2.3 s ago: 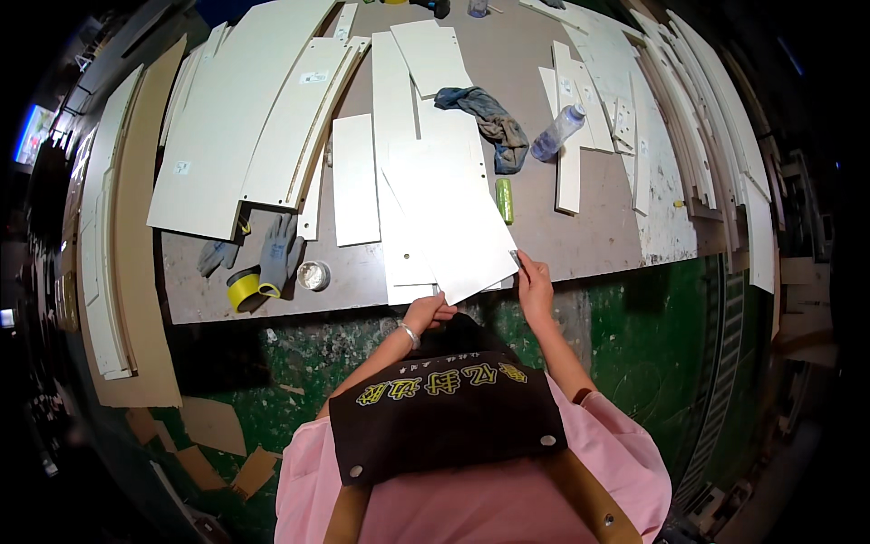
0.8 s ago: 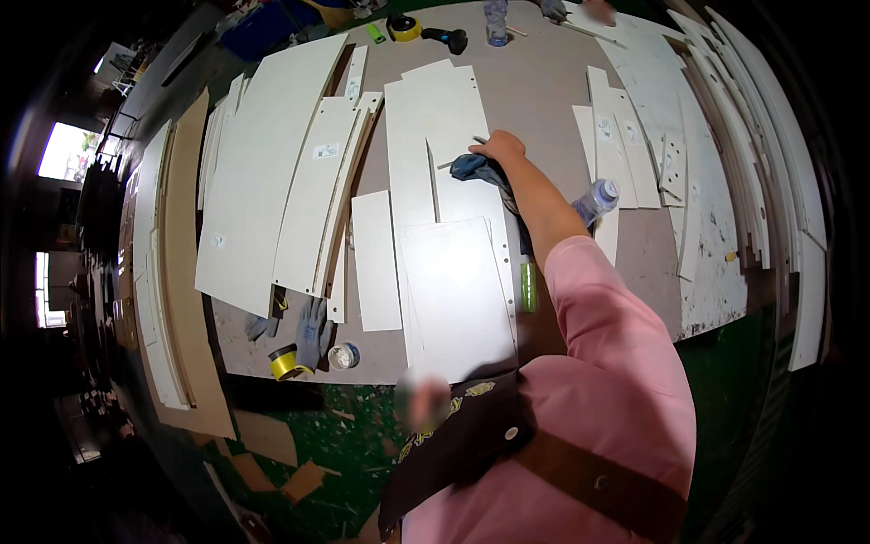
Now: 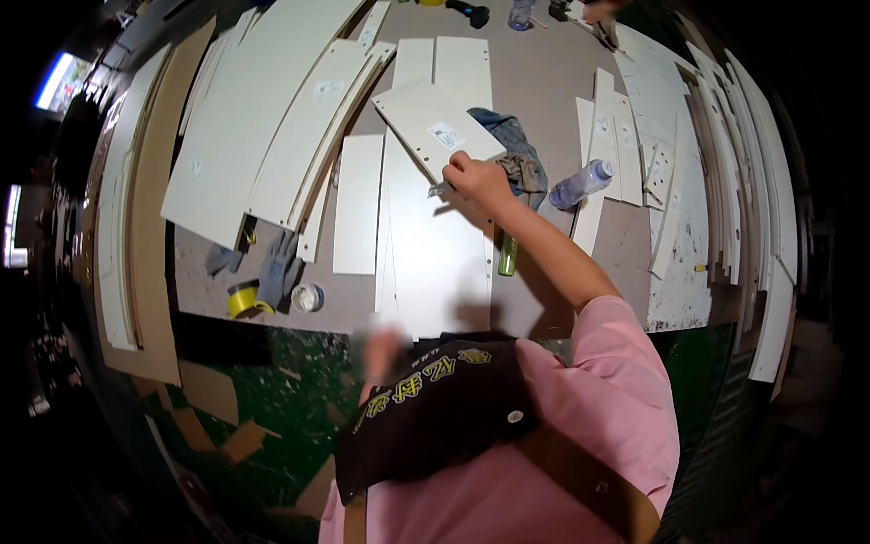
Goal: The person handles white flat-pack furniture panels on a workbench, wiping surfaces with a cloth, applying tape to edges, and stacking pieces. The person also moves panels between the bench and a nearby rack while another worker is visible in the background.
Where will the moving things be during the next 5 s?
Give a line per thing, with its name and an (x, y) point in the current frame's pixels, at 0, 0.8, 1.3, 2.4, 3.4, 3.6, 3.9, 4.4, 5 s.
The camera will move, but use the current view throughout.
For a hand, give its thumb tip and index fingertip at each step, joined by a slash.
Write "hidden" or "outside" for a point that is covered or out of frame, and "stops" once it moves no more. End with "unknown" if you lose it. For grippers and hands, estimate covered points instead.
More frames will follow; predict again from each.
white drilled panel pair: (438, 265) (438, 265) (438, 265) (438, 265) (431, 293) (434, 291) (435, 266) (454, 251) (221, 306)
small white labelled panel: (432, 129) (423, 209) (422, 263) (438, 124) (435, 150) (435, 150) (435, 150) (435, 150) hidden
blue-grey cloth: (517, 152) (517, 152) (517, 152) (517, 152) (411, 255) (408, 264) (462, 134) stops
thin metal scraper blade: (440, 189) (457, 285) (495, 285) (503, 289) (464, 203) (454, 183) (442, 161) (340, 228) (216, 331)
left hand: (393, 328)/(397, 338) (452, 243)/(450, 239) (407, 296)/(407, 277) (382, 151)/(391, 148) (400, 330)/(402, 325) (402, 331)/(405, 324) (401, 326)/(400, 323) (413, 341)/(410, 336) (218, 391)/(222, 372)
right hand: (461, 179)/(459, 174) (467, 285)/(458, 275) (490, 292)/(494, 287) (493, 292)/(497, 282) (420, 286)/(404, 289) (420, 266)/(406, 263) (463, 158)/(464, 138) (477, 251)/(473, 265) (211, 343)/(216, 335)

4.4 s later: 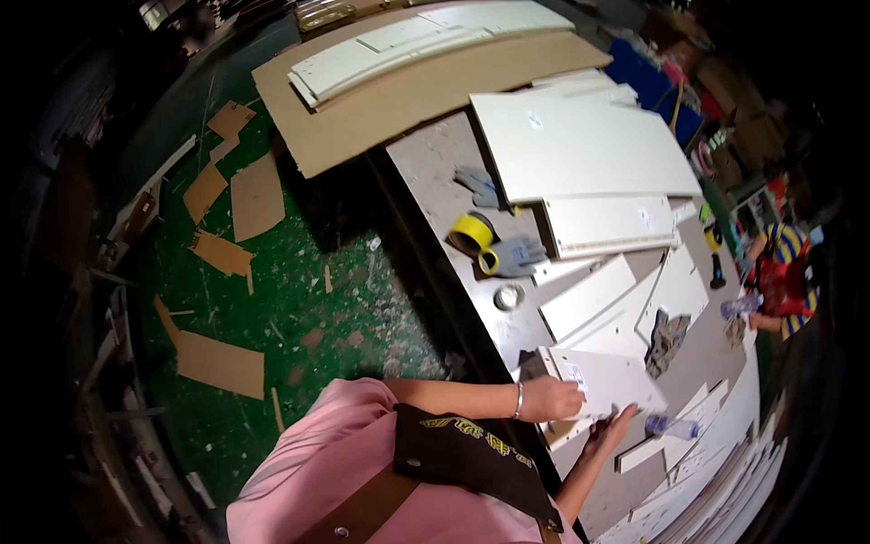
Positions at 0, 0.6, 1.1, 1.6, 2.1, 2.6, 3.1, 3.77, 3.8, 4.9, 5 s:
white drilled panel pair: (598, 388) (471, 211) (343, 103) (346, 85) (358, 88) stops
thin metal scraper blade: (603, 305) (497, 231) (373, 102) (390, 122) (348, 125) (345, 109) (344, 105) (346, 107) (345, 107) (336, 103) (336, 104)
left hand: (565, 410)/(571, 406) (376, 234)/(391, 230) (293, 123)/(300, 117) (301, 91)/(307, 90) (305, 86)/(313, 95) (306, 81)/(317, 91) stops
right hand: (630, 405)/(614, 409) (466, 223)/(476, 225) (353, 101)/(364, 103) (374, 118)/(383, 123) (336, 122)/(345, 126) (339, 105)/(361, 108) (340, 100)/(361, 99) (342, 102)/(363, 102) (342, 103)/(363, 102) (330, 101)/(351, 99) (331, 101)/(351, 100)

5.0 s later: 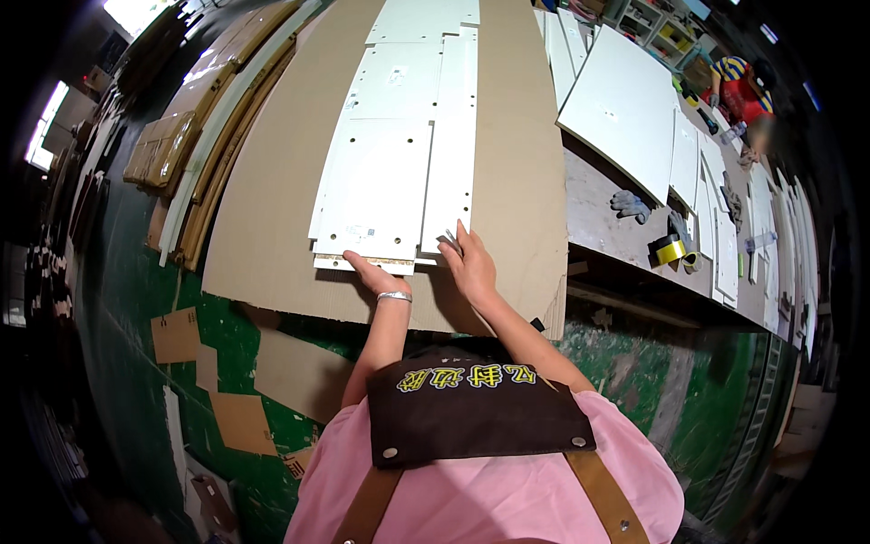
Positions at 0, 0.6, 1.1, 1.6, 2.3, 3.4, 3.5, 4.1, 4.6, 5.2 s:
white drilled panel pair: (375, 190) (386, 183) (413, 197) (444, 203) (742, 250) (753, 241) (758, 242) (765, 247) stops
thin metal scraper blade: (451, 243) (455, 242) (479, 257) (634, 342) (712, 351) (748, 252) (745, 250) (746, 250) (747, 250) (759, 259)
long narrow white strip: hidden hidden (755, 241) (755, 241) (755, 241) (773, 244) (773, 244) (786, 267) (787, 244) (795, 246)
left hand: (343, 255)/(356, 235) (347, 250)/(366, 235) (334, 242)/(342, 236) (356, 257)/(359, 248) (694, 254)/(689, 246) (694, 271)/(694, 286) (697, 276)/(697, 292) (712, 310)/(712, 326) (740, 297)/(738, 309) (750, 304)/(745, 314)
right hand: (445, 246)/(461, 223) (448, 246)/(462, 224) (473, 268)/(481, 245) (627, 346)/(627, 336) (711, 347)/(711, 343) (748, 255)/(745, 257) (744, 252)/(742, 255) (757, 279)/(755, 280) (746, 252)/(743, 254) (756, 266)/(757, 262)

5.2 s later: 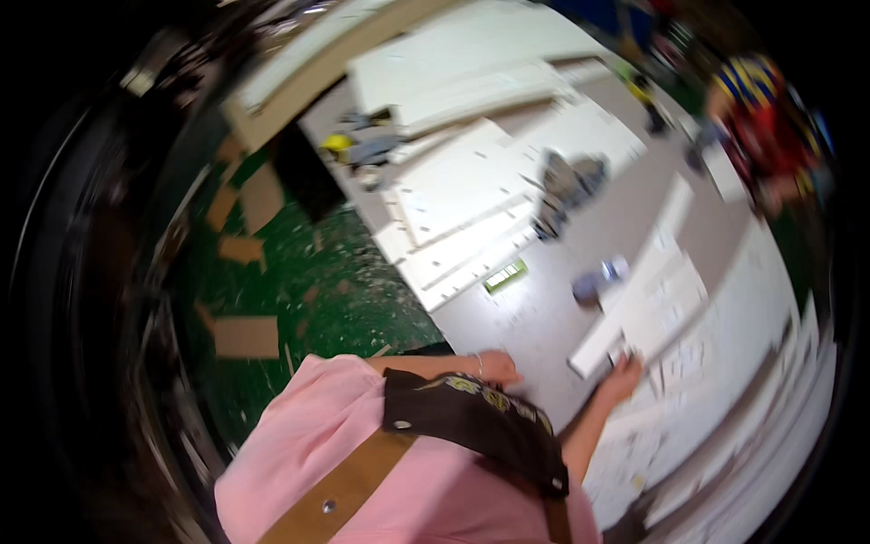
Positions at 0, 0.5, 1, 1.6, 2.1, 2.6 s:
blue-grey cloth: (567, 188) (567, 188) (567, 188) (567, 188) (567, 188) (521, 171)
thin metal scraper blade: (632, 342) (648, 371) (622, 250) (618, 274) (627, 275) hidden
white slat with corner hole: (662, 321) (592, 340) (561, 341) (554, 341) stops
short white labelled slat: (644, 286) (644, 286) (632, 257) (621, 268) (593, 276) (606, 281)
short plain white slat: (644, 256) (644, 256) (644, 256) (644, 256) (580, 251) (595, 256)
left hand: (520, 377)/(501, 385) (511, 371)/(524, 345) (487, 366)/(506, 344) (541, 326)/(548, 297) (560, 308)/(567, 282) (546, 334)/(550, 297)
right hand: (623, 353)/(635, 352) (640, 368)/(650, 365) (616, 255)/(628, 260) (606, 280)/(622, 272) (621, 270)/(625, 264) (523, 179)/(537, 164)

